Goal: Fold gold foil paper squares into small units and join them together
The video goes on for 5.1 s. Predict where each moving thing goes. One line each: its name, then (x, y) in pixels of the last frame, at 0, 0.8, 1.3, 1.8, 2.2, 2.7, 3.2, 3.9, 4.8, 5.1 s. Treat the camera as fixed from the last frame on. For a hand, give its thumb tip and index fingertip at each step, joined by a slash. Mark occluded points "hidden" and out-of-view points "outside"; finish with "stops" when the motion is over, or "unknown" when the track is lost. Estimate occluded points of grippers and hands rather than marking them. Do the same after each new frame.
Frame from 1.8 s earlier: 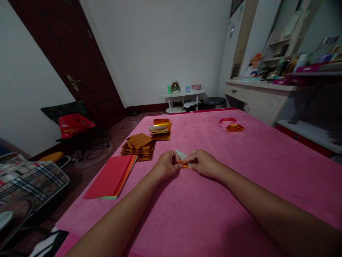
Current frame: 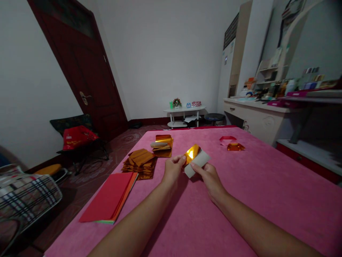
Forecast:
gold foil paper with pale backing, partly folded: (196, 161) (198, 186) (199, 183) (201, 184) (200, 183) (200, 183) (200, 184) (196, 185) (199, 187) (188, 193)
left hand: (189, 156)/(189, 158) (196, 171)/(191, 167) (196, 169)/(193, 172) (197, 170)/(195, 172) (194, 169)/(192, 174) (196, 169)/(194, 173) (195, 169)/(194, 173) (191, 167)/(191, 176) (193, 176)/(187, 181) (181, 181)/(179, 185)
right hand: (193, 162)/(191, 163) (196, 171)/(194, 172) (194, 170)/(195, 171) (196, 168)/(196, 171) (194, 170)/(194, 173) (195, 169)/(195, 172) (195, 169)/(196, 175) (192, 170)/(194, 176) (195, 173)/(198, 179) (194, 181)/(193, 183)

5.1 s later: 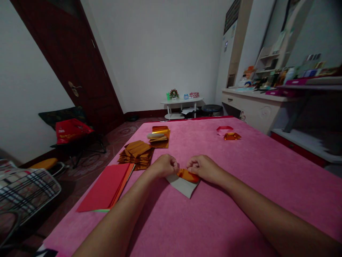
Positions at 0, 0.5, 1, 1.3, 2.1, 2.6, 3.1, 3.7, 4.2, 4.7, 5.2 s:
gold foil paper with pale backing, partly folded: (185, 181) (182, 179) (183, 179) (183, 178) (180, 175) stops
left hand: (179, 170)/(176, 174) (183, 167)/(186, 164) (185, 180)/(186, 176) (182, 181)/(184, 179) (181, 187)/(184, 178) (178, 187)/(185, 177) (186, 186)/(185, 178) (186, 186)/(185, 176) (185, 187)/(183, 177) (184, 180)/(184, 177) (182, 179)/(183, 175)
right hand: (192, 170)/(191, 172) (194, 179)/(187, 178) (192, 184)/(186, 181) (193, 188)/(186, 183) (185, 179)/(184, 182) (186, 177)/(185, 180) (185, 177)/(186, 180) (184, 178)/(185, 181) (186, 179)/(186, 177) (190, 176)/(186, 180) (188, 189)/(180, 195)

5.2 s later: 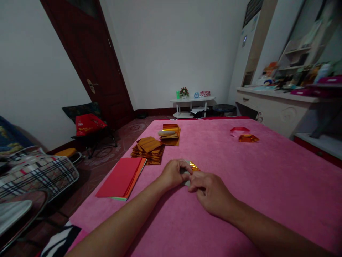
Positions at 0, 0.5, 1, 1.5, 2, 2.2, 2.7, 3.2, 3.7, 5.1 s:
gold foil paper with pale backing, partly folded: (191, 172) (191, 172) (189, 175) (187, 175) (193, 169) (192, 169) (192, 175) (189, 177) (192, 182) (197, 182)
left hand: (193, 177)/(194, 173) (191, 173)/(199, 169) (194, 165)/(202, 161) (190, 166)/(189, 164) (186, 174)/(184, 174) (186, 173)/(185, 170) (186, 186)/(188, 178) (177, 179)/(188, 181) (181, 187)/(190, 189) (192, 200)/(203, 199)
right hand: (200, 188)/(191, 192) (193, 185)/(190, 189) (195, 184)/(192, 185) (194, 183)/(193, 187) (211, 165)/(203, 163) (204, 166)/(194, 155) (207, 173)/(194, 174) (199, 171)/(200, 177) (194, 192)/(191, 182) (206, 191)/(201, 195)

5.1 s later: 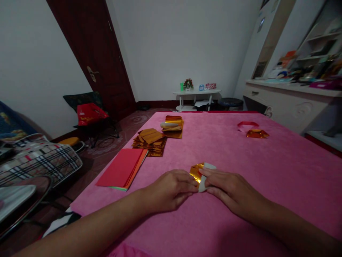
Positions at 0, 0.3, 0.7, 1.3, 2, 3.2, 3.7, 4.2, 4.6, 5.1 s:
left hand: (195, 195)/(207, 194) (192, 195)/(205, 194) (191, 197)/(207, 189) (191, 197)/(206, 195) (191, 199)/(207, 193) (196, 199)/(205, 197) (197, 200)/(205, 197) (191, 197)/(203, 194) (189, 198)/(202, 199) (196, 201)/(207, 196)
right hand: (210, 187)/(204, 191) (209, 183)/(206, 189) (208, 181)/(207, 187) stops

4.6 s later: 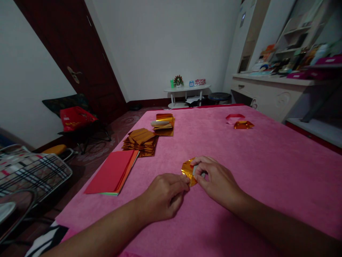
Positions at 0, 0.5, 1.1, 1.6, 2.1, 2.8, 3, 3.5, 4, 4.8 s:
left hand: (181, 194)/(193, 193) (188, 196)/(198, 190) (183, 180)/(195, 177) (193, 183)/(193, 181) (195, 184)/(197, 185) (193, 182)/(195, 184) (193, 182)/(196, 183) (191, 179)/(191, 179) (190, 176)/(191, 172) (188, 175)/(190, 173)
right hand: (200, 173)/(197, 180) (200, 174)/(197, 180) (199, 175)/(196, 181) (205, 179)/(202, 183) (201, 178)/(201, 185) (202, 183)/(200, 180) (202, 182)/(199, 180) (201, 182)/(199, 182) (200, 185)/(195, 188) (203, 186)/(199, 190)

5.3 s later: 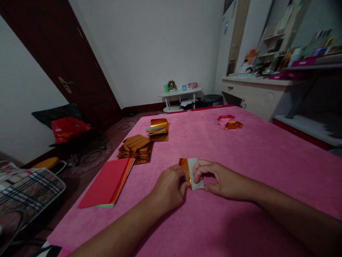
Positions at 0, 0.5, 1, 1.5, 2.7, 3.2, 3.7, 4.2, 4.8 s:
left hand: (187, 183)/(189, 184) (189, 187)/(189, 183) (188, 187)/(190, 188) (190, 191)/(195, 189) (192, 193)/(197, 187) (192, 192)/(198, 187) (192, 192)/(197, 189) (192, 193)/(198, 191) (195, 196)/(190, 195)
right hand: (211, 185)/(198, 186) (204, 186)/(201, 191) (199, 183)/(196, 187) (195, 182)/(190, 175) (197, 177)/(190, 174) (198, 175)/(195, 172) (199, 177)/(199, 176) (180, 154)/(182, 156) (187, 168)/(186, 162)

